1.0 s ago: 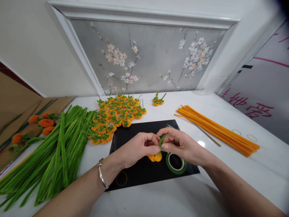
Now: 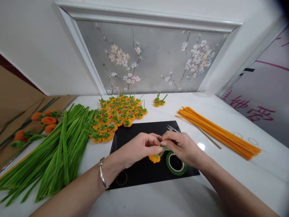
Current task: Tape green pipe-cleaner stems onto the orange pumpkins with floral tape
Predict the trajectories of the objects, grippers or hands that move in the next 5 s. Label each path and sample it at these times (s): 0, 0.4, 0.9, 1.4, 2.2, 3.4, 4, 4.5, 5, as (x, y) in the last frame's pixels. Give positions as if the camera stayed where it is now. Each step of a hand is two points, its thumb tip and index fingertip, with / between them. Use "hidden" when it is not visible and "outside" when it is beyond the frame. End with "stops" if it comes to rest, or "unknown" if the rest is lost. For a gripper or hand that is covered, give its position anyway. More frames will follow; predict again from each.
orange pipe-cleaner pumpkin with green stem: (155, 158) (153, 155) (154, 150) (155, 150) (157, 139) (151, 141) (153, 154) (154, 155) (155, 153)
left hand: (164, 151)/(162, 156) (164, 148)/(161, 152) (158, 140)/(157, 149) (158, 138)/(156, 151) (163, 144)/(161, 139) (158, 142)/(160, 144) (160, 145)/(161, 153) (163, 148)/(160, 153) (162, 146)/(160, 150)
right hand: (162, 141)/(165, 148) (162, 143)/(163, 143) (161, 141)/(165, 140) (161, 140)/(170, 148) (164, 133)/(170, 142) (162, 139)/(165, 147) (163, 141)/(165, 149) (163, 146)/(166, 153) (163, 141)/(172, 150)

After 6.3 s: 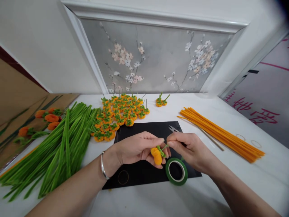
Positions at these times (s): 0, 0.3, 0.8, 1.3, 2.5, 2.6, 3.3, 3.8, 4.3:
orange pipe-cleaner pumpkin with green stem: (157, 155) (158, 157) (160, 158) (159, 155) (147, 146) (146, 145) (144, 142) (155, 152) (157, 150)
green floral tape roll: (177, 171) (177, 171) (175, 170) (175, 170) (181, 161) (183, 155) (187, 152) (177, 144) hidden
left hand: (166, 141)/(170, 155) (167, 153)/(167, 154) (168, 154)/(162, 153) (166, 151)/(161, 153) (157, 137)/(155, 140) (156, 137)/(152, 140) (151, 133)/(146, 140) (161, 137)/(161, 148) (160, 136)/(160, 147)
right hand: (168, 142)/(169, 154) (167, 143)/(168, 150) (169, 143)/(163, 137) (169, 144)/(172, 150) (173, 139)/(176, 143) (173, 139)/(175, 142) (176, 135)/(174, 137) (164, 139)/(161, 127) (166, 139)/(161, 130)

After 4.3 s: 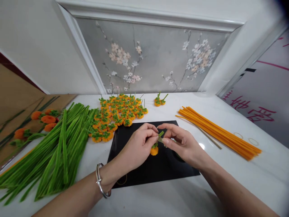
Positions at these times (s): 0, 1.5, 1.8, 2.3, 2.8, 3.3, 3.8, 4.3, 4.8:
orange pipe-cleaner pumpkin with green stem: (154, 150) (151, 144) (151, 155) (150, 155) (151, 145) (151, 161) (147, 143) (149, 155) (147, 154)
left hand: (158, 136)/(158, 147) (160, 147)/(160, 151) (160, 145)/(165, 153) (159, 152)/(158, 155) (162, 143)/(164, 145) (163, 152)/(166, 161) (160, 144)/(164, 150) (162, 140)/(166, 154) (161, 151)/(161, 152)
right hand: (163, 139)/(159, 129) (164, 142)/(163, 151) (164, 142)/(165, 153) (164, 143)/(162, 150) (168, 140)/(164, 146) (169, 142)/(161, 149) (166, 141)/(161, 145) (169, 140)/(162, 148) (164, 142)/(162, 147)

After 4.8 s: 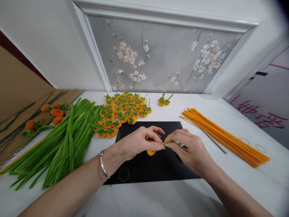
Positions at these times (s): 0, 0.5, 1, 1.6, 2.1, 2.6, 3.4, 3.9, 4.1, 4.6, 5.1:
orange pipe-cleaner pumpkin with green stem: (151, 151) (152, 144) (153, 154) (151, 150) (152, 157) (152, 153) (151, 153) (151, 141) (150, 152) (151, 154) (153, 142)
left hand: (165, 149)/(165, 151) (167, 144)/(166, 146) (166, 151)/(167, 153) (166, 149)/(161, 149) (165, 149)/(168, 156) (165, 151)/(161, 151) (164, 149)/(166, 153) (164, 149)/(162, 147) (165, 141)/(167, 149) (165, 152)/(164, 154) (167, 148)/(164, 144)
right hand: (169, 141)/(166, 145) (171, 138)/(167, 143) (169, 141)/(165, 145) (169, 141)/(165, 145) (168, 142)/(163, 148) (169, 142)/(165, 146) (170, 144)/(166, 141) (171, 142)/(166, 133) (171, 142)/(166, 137) (171, 142)/(166, 136) (170, 142)/(164, 134)

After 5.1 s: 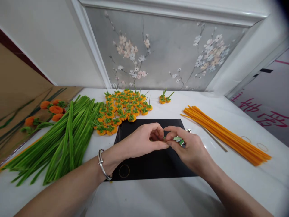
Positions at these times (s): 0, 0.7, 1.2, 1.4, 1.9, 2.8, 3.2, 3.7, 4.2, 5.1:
orange pipe-cleaner pumpkin with green stem: (153, 139) (149, 149) (147, 146) (155, 153) (153, 145) (155, 148) (154, 148) (157, 152) (156, 154) (149, 153)
small silver thread snips: (188, 130) (184, 134) (181, 136) (187, 134) (164, 136) (162, 135) (175, 124) (182, 128) (187, 129) (187, 129)
left hand: (168, 146)/(164, 141) (164, 140)/(169, 139) (162, 135)/(160, 133) (161, 137)/(160, 135) (158, 131)/(159, 129) (162, 132)/(164, 132) (160, 133)/(161, 131) (164, 136)/(161, 134) (170, 143)/(168, 140) (165, 141)/(163, 137)
right hand: (170, 140)/(164, 131) (170, 138)/(165, 131) (183, 130)/(179, 131) (184, 133)/(184, 136) (169, 132)/(165, 143) (162, 134)/(164, 147) (177, 126)/(174, 126) (180, 127)/(178, 126) (167, 137)/(168, 144) (169, 136)/(167, 144)

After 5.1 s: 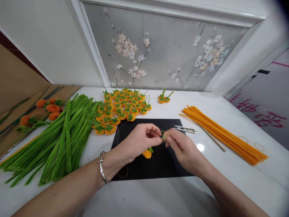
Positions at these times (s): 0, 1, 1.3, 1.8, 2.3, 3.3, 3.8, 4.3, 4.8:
orange pipe-cleaner pumpkin with green stem: (147, 153) (147, 155) (151, 141) (148, 155) (151, 141) (149, 140) (148, 127) (157, 139) (162, 138)
left hand: (164, 141)/(162, 137) (158, 144)/(158, 148) (158, 143)/(158, 146) (164, 148)/(163, 150) (160, 143)/(159, 147) (162, 140)/(159, 145) (147, 116)/(145, 122) (157, 122)/(154, 129) (165, 140)/(162, 135)
right hand: (168, 136)/(166, 144) (167, 141)/(167, 147) (169, 135)/(170, 145) (166, 140)/(164, 148) (165, 138)/(171, 148) (178, 129)/(179, 138) (179, 126)/(178, 132) (163, 147)/(161, 128) (163, 142)/(162, 137)

